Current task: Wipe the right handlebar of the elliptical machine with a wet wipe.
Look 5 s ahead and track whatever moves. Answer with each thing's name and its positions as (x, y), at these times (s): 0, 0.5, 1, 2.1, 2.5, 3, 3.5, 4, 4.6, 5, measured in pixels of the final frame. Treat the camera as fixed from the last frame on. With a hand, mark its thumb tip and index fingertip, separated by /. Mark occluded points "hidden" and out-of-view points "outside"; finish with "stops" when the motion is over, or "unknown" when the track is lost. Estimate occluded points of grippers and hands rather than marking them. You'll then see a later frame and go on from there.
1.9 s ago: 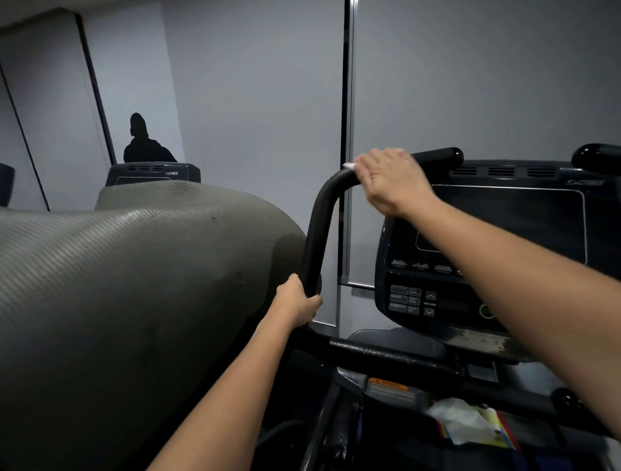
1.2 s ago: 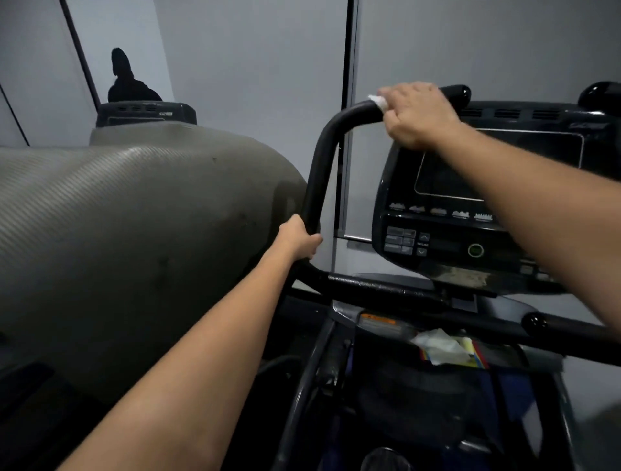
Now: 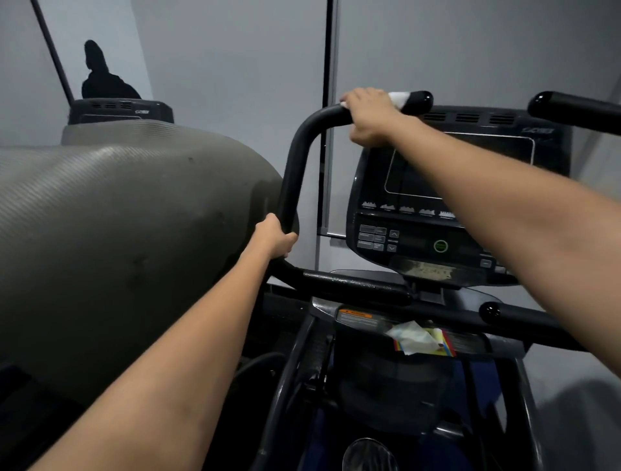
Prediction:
white wet wipe: (393, 100) (381, 100) (414, 100) (381, 101) (337, 106) (407, 100) (413, 98) (377, 106) (335, 116) (308, 122)
right hand: (356, 123)/(349, 100) (329, 98)/(337, 117) (358, 91)/(368, 105) (389, 94)/(391, 102) (343, 98)/(353, 110) (428, 80)/(418, 98) (430, 85)/(410, 109) (389, 77)/(397, 99) (369, 85)/(379, 107) (314, 123)/(321, 119)

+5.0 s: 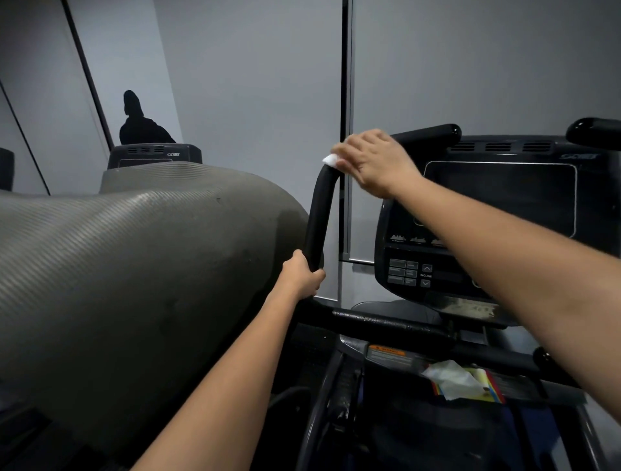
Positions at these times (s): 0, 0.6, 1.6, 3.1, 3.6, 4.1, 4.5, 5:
white wet wipe: (333, 160) (342, 153) (329, 162) (330, 189) (320, 204) (319, 222) (304, 202) (312, 226)
left hand: (320, 270)/(308, 266) (321, 270)/(308, 266) (319, 299)/(292, 286) (298, 327)/(294, 341) stops
right hand: (340, 161)/(345, 156) (350, 150)/(357, 149) (329, 166)/(343, 136) (312, 185)/(322, 195) (309, 185)/(322, 196) (303, 228)/(335, 209) (301, 193)/(305, 189) (297, 259)/(308, 260)

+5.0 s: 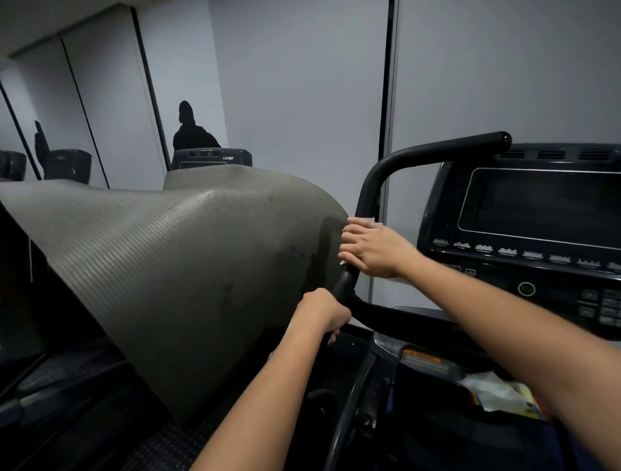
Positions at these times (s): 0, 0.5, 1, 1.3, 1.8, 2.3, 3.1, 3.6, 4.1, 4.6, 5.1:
white wet wipe: (357, 226) (352, 217) (372, 208) (362, 271) (359, 293) (381, 312) (366, 312) (402, 320) (434, 327) (379, 314) (404, 319)
right hand: (342, 255)/(352, 258) (353, 218)/(374, 191) (364, 205)/(363, 217) (359, 262)/(352, 272) (362, 289)/(365, 304) (380, 313)/(389, 312) (365, 321)/(374, 307) (395, 328)/(410, 320) (426, 337)/(443, 327) (376, 327)/(389, 313) (396, 333)/(412, 320)

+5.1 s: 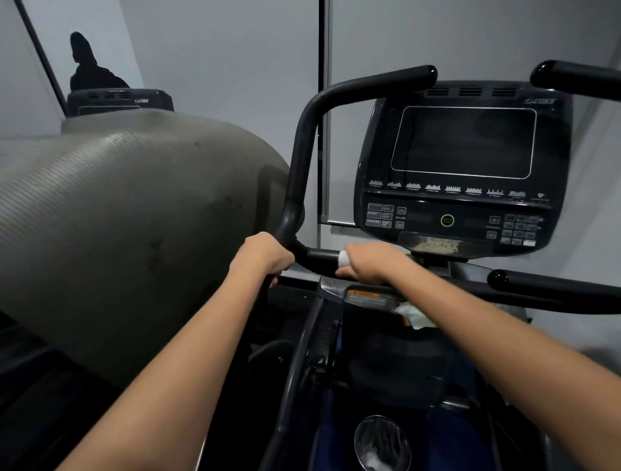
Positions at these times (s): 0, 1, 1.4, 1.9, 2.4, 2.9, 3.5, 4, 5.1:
white wet wipe: (344, 258) (310, 257) (388, 263) (310, 257) (384, 254) (404, 251) (403, 255) (407, 255) (389, 248)
right hand: (337, 272)/(352, 259) (306, 268)/(318, 251) (378, 273)/(394, 259) (311, 267)/(319, 251) (372, 252)/(389, 263) (406, 250)/(395, 262) (404, 260)/(395, 261) (407, 262)/(398, 260) (391, 245)/(398, 260)

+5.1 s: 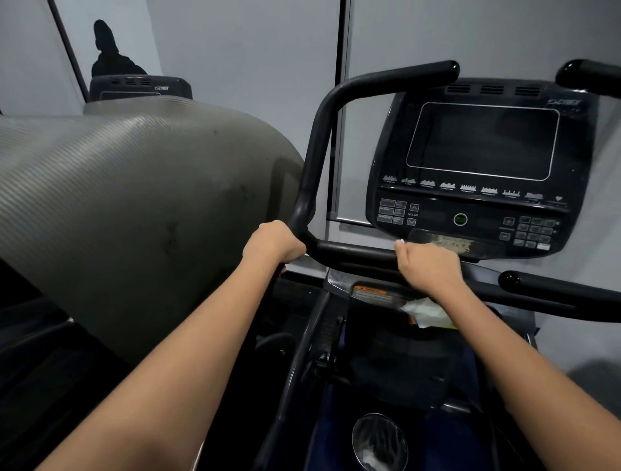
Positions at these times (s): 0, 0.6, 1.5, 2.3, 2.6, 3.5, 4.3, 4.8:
white wet wipe: (400, 244) (379, 258) (367, 257) (367, 255) (328, 249) (324, 248) (340, 251) (395, 258)
right hand: (402, 240)/(408, 256) (385, 258)/(383, 242) (372, 273)/(375, 255) (368, 264)/(375, 252) (332, 258)/(337, 243) (325, 256)/(335, 244) (339, 262)/(345, 249) (395, 268)/(400, 252)

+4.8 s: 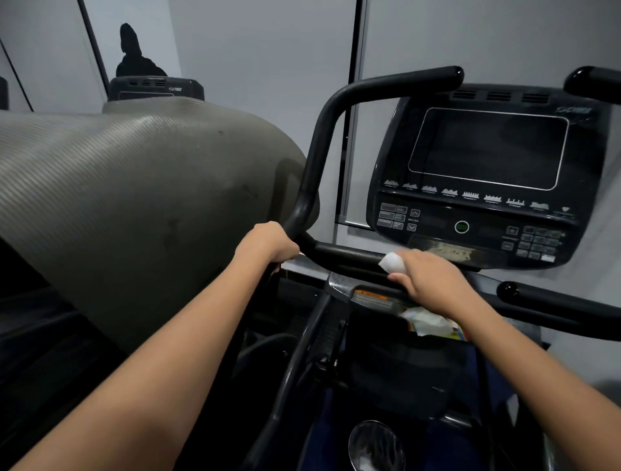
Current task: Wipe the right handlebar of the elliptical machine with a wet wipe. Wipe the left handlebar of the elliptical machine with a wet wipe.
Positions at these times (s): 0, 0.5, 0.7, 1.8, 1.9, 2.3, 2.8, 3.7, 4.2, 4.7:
white wet wipe: (392, 263) (353, 227) (308, 195) (247, 252) (261, 244) (279, 231) (269, 250) (251, 222) (280, 243) (282, 229)
left hand: (285, 251)/(283, 258) (292, 257)/(285, 264) (287, 270)/(272, 284) (256, 330)/(256, 328) stops
right hand: (391, 273)/(397, 257) (348, 231)/(351, 247) (311, 183)/(302, 172) (249, 251)/(235, 249) (260, 248)/(249, 242) (259, 234)/(257, 223) (253, 252)/(259, 232) (242, 200)/(255, 208) (278, 223)/(282, 216) (289, 221)/(285, 232)

